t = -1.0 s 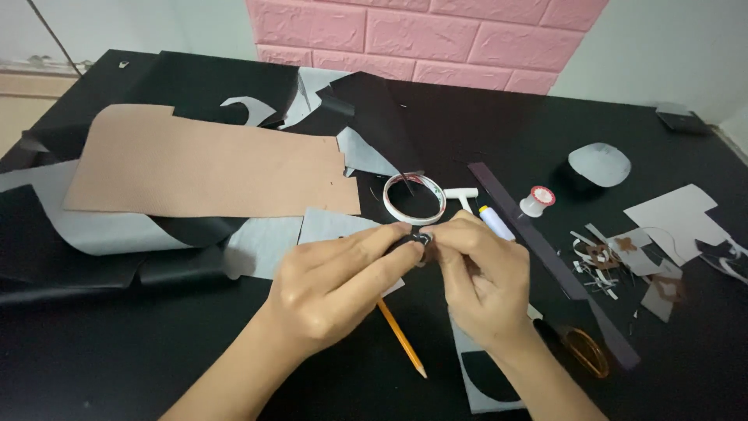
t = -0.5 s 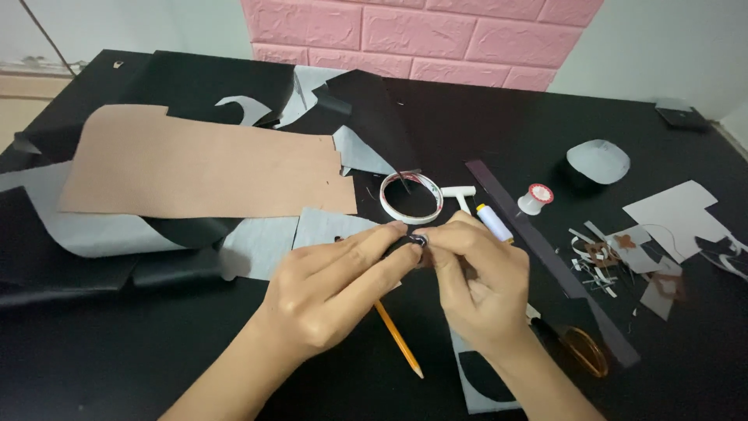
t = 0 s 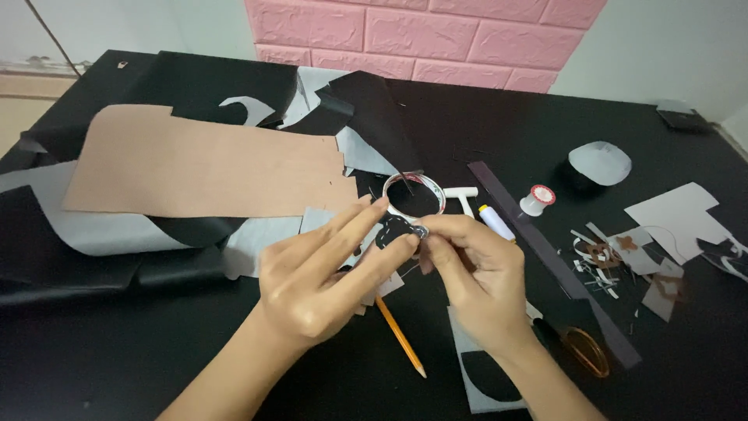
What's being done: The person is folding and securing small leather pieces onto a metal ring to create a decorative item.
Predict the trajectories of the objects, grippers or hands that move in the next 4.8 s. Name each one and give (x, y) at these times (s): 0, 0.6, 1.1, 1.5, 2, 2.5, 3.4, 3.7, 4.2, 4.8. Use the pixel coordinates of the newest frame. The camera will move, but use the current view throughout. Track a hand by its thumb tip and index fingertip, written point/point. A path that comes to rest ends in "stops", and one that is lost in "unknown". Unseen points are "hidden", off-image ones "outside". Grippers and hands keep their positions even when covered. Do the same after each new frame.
small black stitched leather flower piece: (400, 232) (394, 216) (396, 221) (391, 223) (398, 219) (364, 206) (350, 189) (382, 213) (392, 218) (394, 219)
left hand: (392, 254)/(408, 239) (396, 225)/(380, 179) (396, 235)/(408, 213) (391, 238)/(386, 231) (391, 236)/(399, 229) (363, 213)/(357, 207) (363, 198)/(362, 193) (393, 221)/(392, 218) (398, 230)/(398, 220) (402, 233)/(398, 215)
right hand: (429, 239)/(409, 228) (418, 241)/(402, 234) (418, 241)/(407, 238) (420, 218)/(399, 221) (414, 229)/(413, 228) (476, 205)/(467, 201) (477, 225)/(457, 213) (443, 221)/(434, 219) (425, 225)/(430, 220) (428, 224)/(435, 225)

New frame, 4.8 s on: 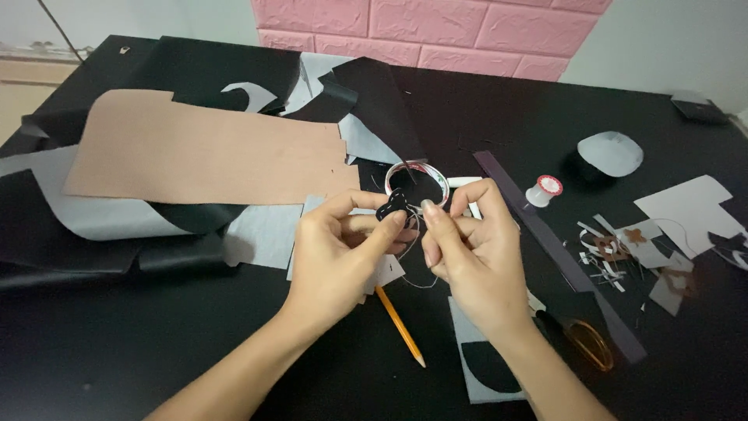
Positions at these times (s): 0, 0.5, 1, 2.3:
right hand: (428, 210)/(436, 211) (426, 214)/(434, 215) (428, 215)/(441, 221) (432, 211)/(445, 226)

